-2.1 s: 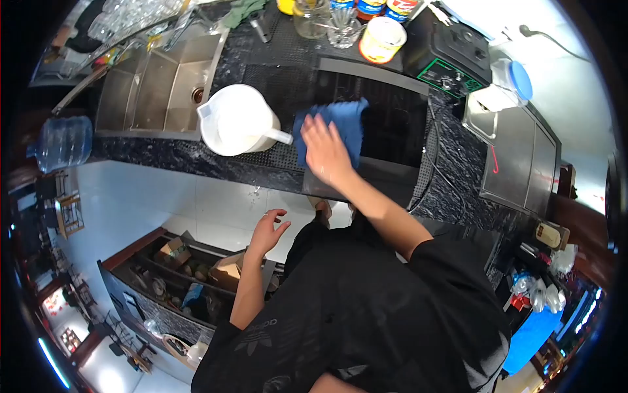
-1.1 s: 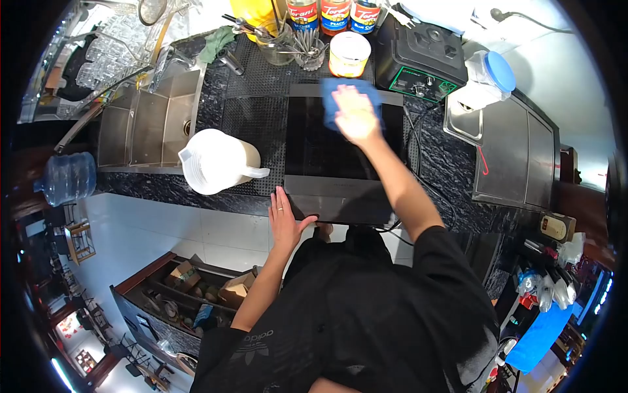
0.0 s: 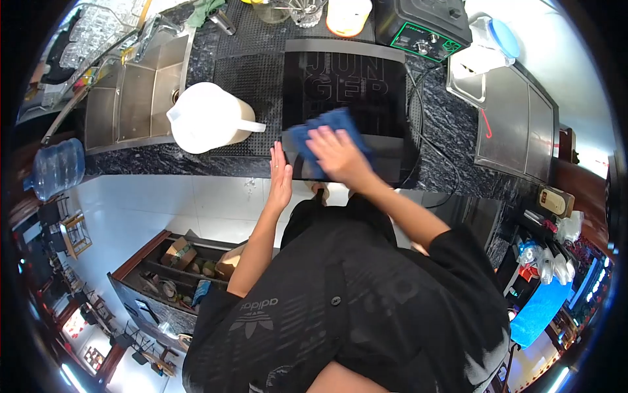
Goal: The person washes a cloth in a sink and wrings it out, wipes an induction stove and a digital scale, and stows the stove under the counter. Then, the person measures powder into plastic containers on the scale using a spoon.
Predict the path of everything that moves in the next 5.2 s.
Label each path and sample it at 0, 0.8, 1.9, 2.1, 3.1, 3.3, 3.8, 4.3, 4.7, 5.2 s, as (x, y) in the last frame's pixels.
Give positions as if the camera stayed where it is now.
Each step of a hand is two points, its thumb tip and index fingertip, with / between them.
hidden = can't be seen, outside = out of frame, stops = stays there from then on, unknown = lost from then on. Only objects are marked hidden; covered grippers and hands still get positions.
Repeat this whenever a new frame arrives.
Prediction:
blue cloth: (330, 142) (334, 161) (370, 149) (350, 96) (392, 84) (324, 69) (394, 90) (328, 165) (234, 267) (183, 324)
left hand: (288, 165)/(277, 145) (253, 159)/(276, 145) (264, 159)/(281, 146) (265, 159)/(280, 145) (266, 159)/(280, 145) (268, 159)/(281, 146) (267, 160)/(278, 145) (273, 214)/(275, 203) (230, 287)/(230, 267) (183, 323)/(180, 318)
right hand: (327, 161)/(319, 140) (321, 184)/(307, 169) (370, 164)/(355, 147) (335, 110)/(332, 88) (370, 89)/(370, 70) (306, 75)/(310, 55) (383, 90)/(390, 70) (317, 184)/(305, 167) (224, 256)/(217, 248) (181, 322)/(177, 325)

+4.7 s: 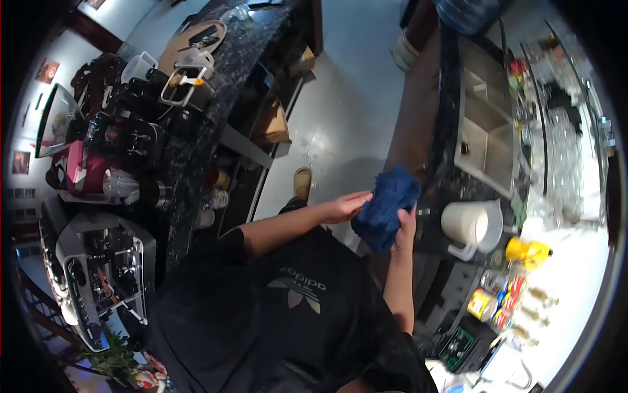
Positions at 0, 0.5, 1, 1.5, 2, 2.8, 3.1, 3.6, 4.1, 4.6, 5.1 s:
blue cloth: (386, 207) (287, 63) (313, 7) outside outside outside outside outside outside outside outside
left hand: (370, 195)/(383, 199) (284, 61)/(290, 59) (306, 2)/(305, 2) outside outside/(261, 4) stops
right hand: (406, 208)/(403, 192) (305, 71)/(296, 59) (313, 8)/(313, 4) outside outside outside outside outside outside outside outside

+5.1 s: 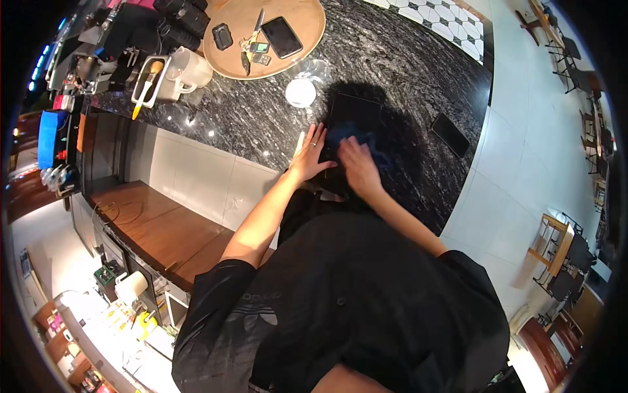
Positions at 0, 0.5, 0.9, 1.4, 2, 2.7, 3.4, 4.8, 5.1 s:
blue cloth: (355, 145) (349, 157) (376, 161) (409, 136) (344, 153) (367, 118) (193, 132) hidden hidden
left hand: (336, 166)/(324, 130) (324, 165)/(324, 129) (329, 166)/(325, 129) (328, 162)/(317, 131) (331, 168)/(318, 152) (277, 246)/(277, 246) (272, 278)/(272, 276) (127, 254)/(127, 256) (121, 261)/(127, 267)
right hand: (353, 167)/(345, 150) (345, 177)/(336, 162) (371, 176)/(362, 161) (409, 131)/(409, 120) (342, 167)/(332, 156) (374, 109)/(366, 95) (195, 124)/(185, 115) (103, 224)/(104, 222) (97, 242)/(95, 242)

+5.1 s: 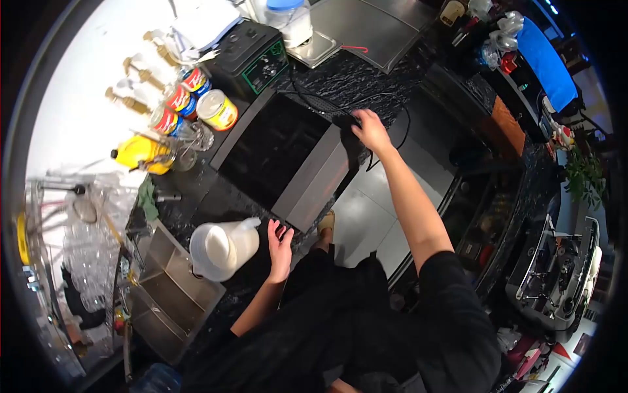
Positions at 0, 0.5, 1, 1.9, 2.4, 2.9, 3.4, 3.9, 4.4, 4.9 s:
black induction stove: (283, 157) (288, 156) (286, 153) (394, 159) (444, 205) (432, 238) (431, 258) (427, 260) (427, 260) hidden
left hand: (290, 231)/(272, 220) (267, 201)/(275, 202) (264, 200)/(271, 202) (322, 187)/(307, 178) (428, 177)/(421, 178) (437, 216)/(432, 214) (447, 242)/(443, 239) (444, 249)/(445, 245) (439, 252)/(446, 249) (427, 212)/(430, 212)
right hand: (352, 129)/(354, 115) (329, 106)/(334, 100) (320, 105)/(323, 107) (452, 175)/(446, 178) (452, 241)/(449, 241) (427, 262)/(423, 261) (423, 278)/(420, 280) (424, 279)/(426, 281) (426, 272)/(426, 278) (422, 273)/(419, 276)

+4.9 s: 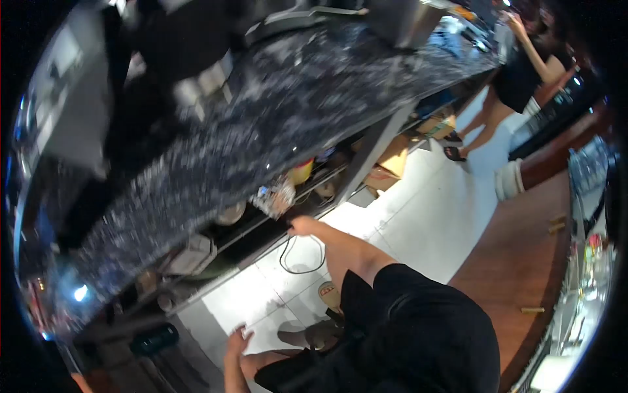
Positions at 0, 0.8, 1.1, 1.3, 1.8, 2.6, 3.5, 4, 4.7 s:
left hand: (254, 332)/(244, 325) (360, 374)/(350, 357) (341, 323)/(329, 309) (338, 276)/(324, 269) (491, 240)/(475, 250) (485, 39)/(468, 24) (524, 56)/(512, 53) (582, 135)/(568, 127) (596, 260)/(591, 273)
right hand: (289, 234)/(292, 227) (449, 302)/(444, 300) (474, 333)/(467, 329) (487, 318)/(483, 317) (533, 243)/(528, 243) (518, 97)/(514, 97) (470, 6)/(465, 7) (522, 63)/(517, 67) unknown

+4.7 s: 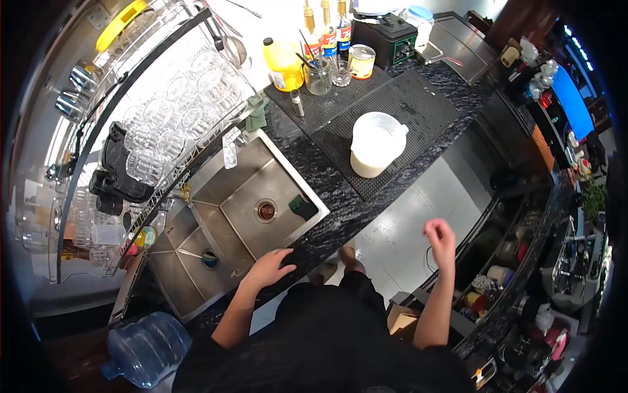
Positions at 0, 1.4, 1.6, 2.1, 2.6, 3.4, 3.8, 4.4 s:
long metal spoon: hidden (320, 32) (344, 29) (330, 211) (406, 314) outside (367, 387) (350, 374)
left hand: (295, 269)/(292, 252) (291, 274)/(280, 263) (279, 221)/(277, 208) (313, 247)/(325, 251) (371, 329)/(371, 333) (419, 353)/(426, 344) (376, 320)/(378, 308) (322, 317)/(334, 300)
right hand: (426, 226)/(426, 228) (329, 12)/(334, 12) outside (363, 168)/(369, 160) (458, 324)/(457, 312) outside (369, 386)/(365, 386) (347, 374)/(346, 374)

